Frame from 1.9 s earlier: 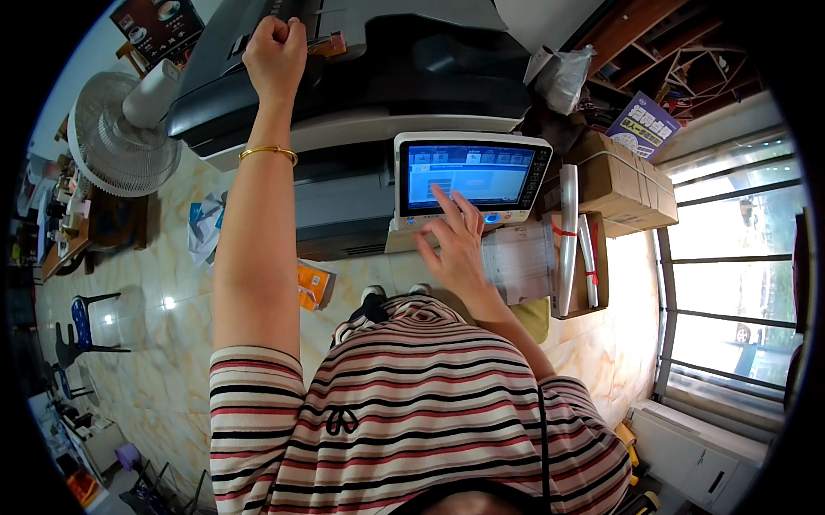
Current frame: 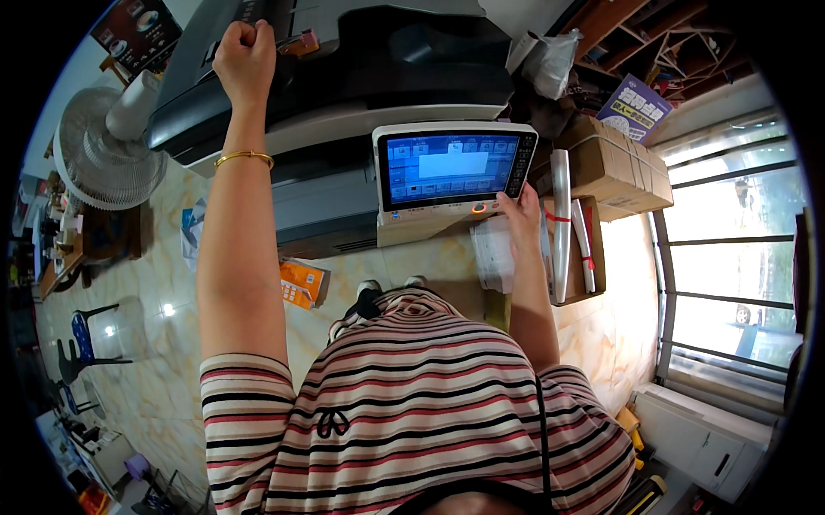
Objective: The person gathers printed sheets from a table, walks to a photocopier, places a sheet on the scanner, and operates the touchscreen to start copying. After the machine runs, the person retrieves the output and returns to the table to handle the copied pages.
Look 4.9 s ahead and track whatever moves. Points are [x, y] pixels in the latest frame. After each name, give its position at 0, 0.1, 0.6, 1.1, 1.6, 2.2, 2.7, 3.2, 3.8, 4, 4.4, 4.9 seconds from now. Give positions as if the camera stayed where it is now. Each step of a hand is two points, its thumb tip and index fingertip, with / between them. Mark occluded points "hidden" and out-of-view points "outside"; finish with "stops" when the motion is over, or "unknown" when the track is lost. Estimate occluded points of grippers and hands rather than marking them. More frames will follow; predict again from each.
large purple paper: hidden hidden hidden hidden hidden hidden [514, 128] [514, 128] [488, 141] [474, 142] [465, 150] [468, 149]
left hand: [261, 23]/[249, 45] [258, 23]/[246, 45] [260, 23]/[248, 44] [259, 23]/[249, 45] [258, 24]/[247, 46] [258, 24]/[247, 44] [260, 363]/[406, 333] [618, 218]/[610, 203] [505, 113]/[514, 110] [501, 111]/[510, 110] [496, 113]/[505, 111] [497, 115]/[504, 113]
right hand: [498, 194]/[509, 178] [498, 189]/[507, 177] [495, 186]/[504, 175] [489, 202]/[509, 173] [479, 209]/[513, 172] [476, 209]/[516, 176] [469, 205]/[508, 173] [527, 184]/[516, 177] [506, 171]/[508, 166] [503, 163]/[506, 156] stops

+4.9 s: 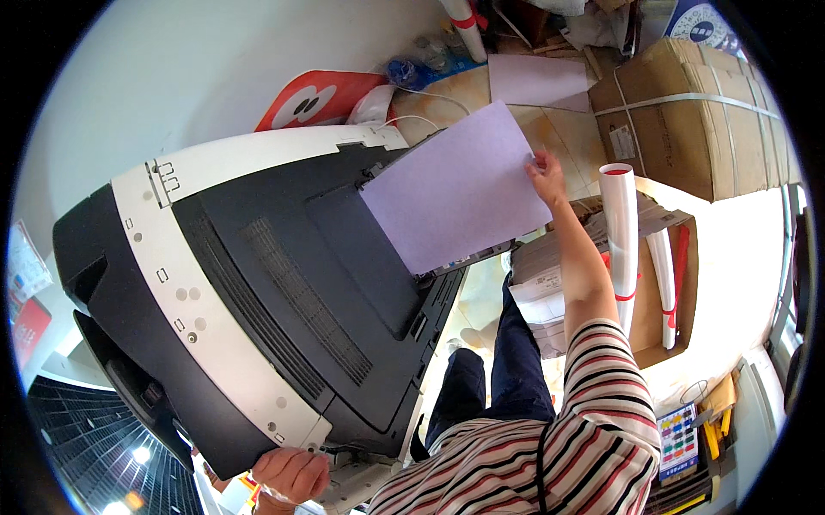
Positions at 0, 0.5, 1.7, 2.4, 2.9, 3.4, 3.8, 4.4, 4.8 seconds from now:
large purple paper: [458, 191] [454, 194] [428, 214] [424, 212] stops
right hand: [525, 165]/[535, 152] [526, 181]/[522, 166] [489, 196]/[480, 182] [481, 202]/[476, 188] [481, 194]/[481, 174] [482, 188]/[479, 174] stops

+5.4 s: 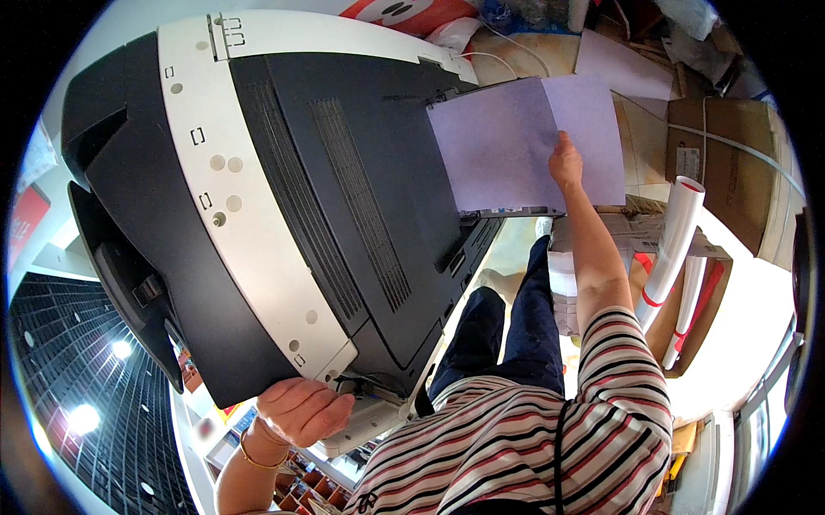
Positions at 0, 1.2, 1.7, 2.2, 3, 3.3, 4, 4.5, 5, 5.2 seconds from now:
large purple paper: [495, 147] [495, 148] [524, 140] [521, 140] [516, 144] [519, 146] [522, 144] [515, 145] [505, 148] [507, 145]
right hand: [556, 147]/[557, 132] [543, 141]/[549, 130] [602, 140]/[621, 132] [599, 146]/[619, 136] [596, 145]/[607, 137] [596, 149]/[597, 131] [592, 141]/[592, 124] [574, 139]/[571, 127] [545, 142]/[544, 126] [544, 140]/[545, 127]

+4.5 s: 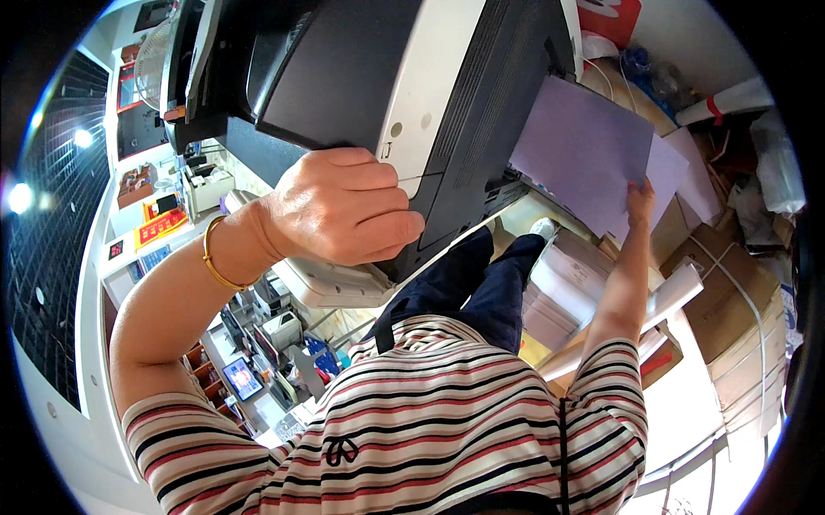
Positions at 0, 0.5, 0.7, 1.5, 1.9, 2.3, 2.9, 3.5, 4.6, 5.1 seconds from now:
left hand: [399, 221]/[406, 219] [395, 229]/[404, 224] [393, 231]/[403, 225] [395, 228]/[399, 227] stops
right hand: [630, 182]/[634, 173] [607, 167]/[613, 157] [607, 165]/[613, 158] [647, 209]/[665, 217] [640, 200]/[661, 207] [643, 200]/[665, 206] [649, 200]/[663, 199] [652, 206]/[657, 195] [631, 183]/[637, 171] [614, 173]/[619, 165]

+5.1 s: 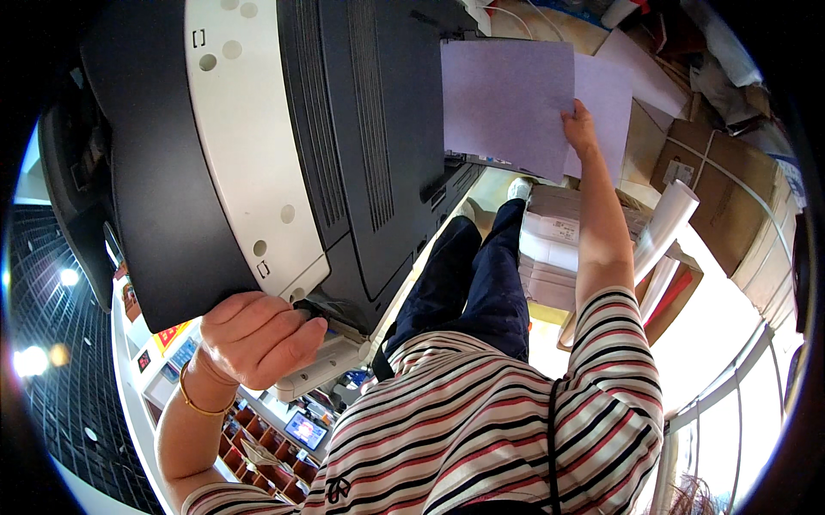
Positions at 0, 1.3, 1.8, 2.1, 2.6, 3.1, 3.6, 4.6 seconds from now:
large purple paper: [508, 104] [532, 109] [520, 109] [526, 111] [529, 110] [528, 111] [524, 111] [503, 105]
right hand: [561, 111]/[563, 100] [613, 128]/[619, 122] [591, 113]/[599, 106] [591, 121]/[608, 107] [613, 132]/[613, 115] [611, 134]/[612, 118] [606, 132]/[607, 117] [565, 129]/[572, 117]

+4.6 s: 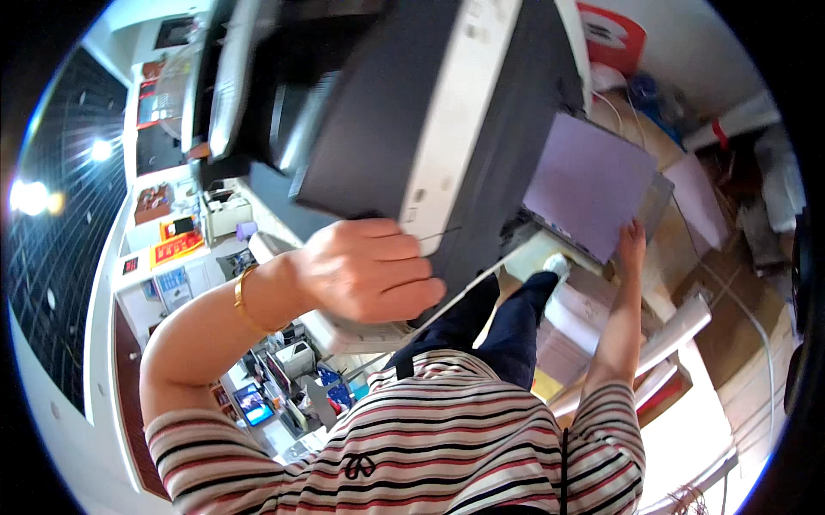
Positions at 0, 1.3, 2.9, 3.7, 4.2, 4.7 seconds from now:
large purple paper: [589, 184] [293, 168] stops
black photocopier lid with document feeder: [303, 97] [303, 97] [303, 97] [303, 97] [266, 59] [202, 73]
left hand: [411, 290]/[426, 280] [330, 314]/[324, 309] unknown
right hand: [623, 224]/[631, 216] [538, 331]/[539, 329] unknown

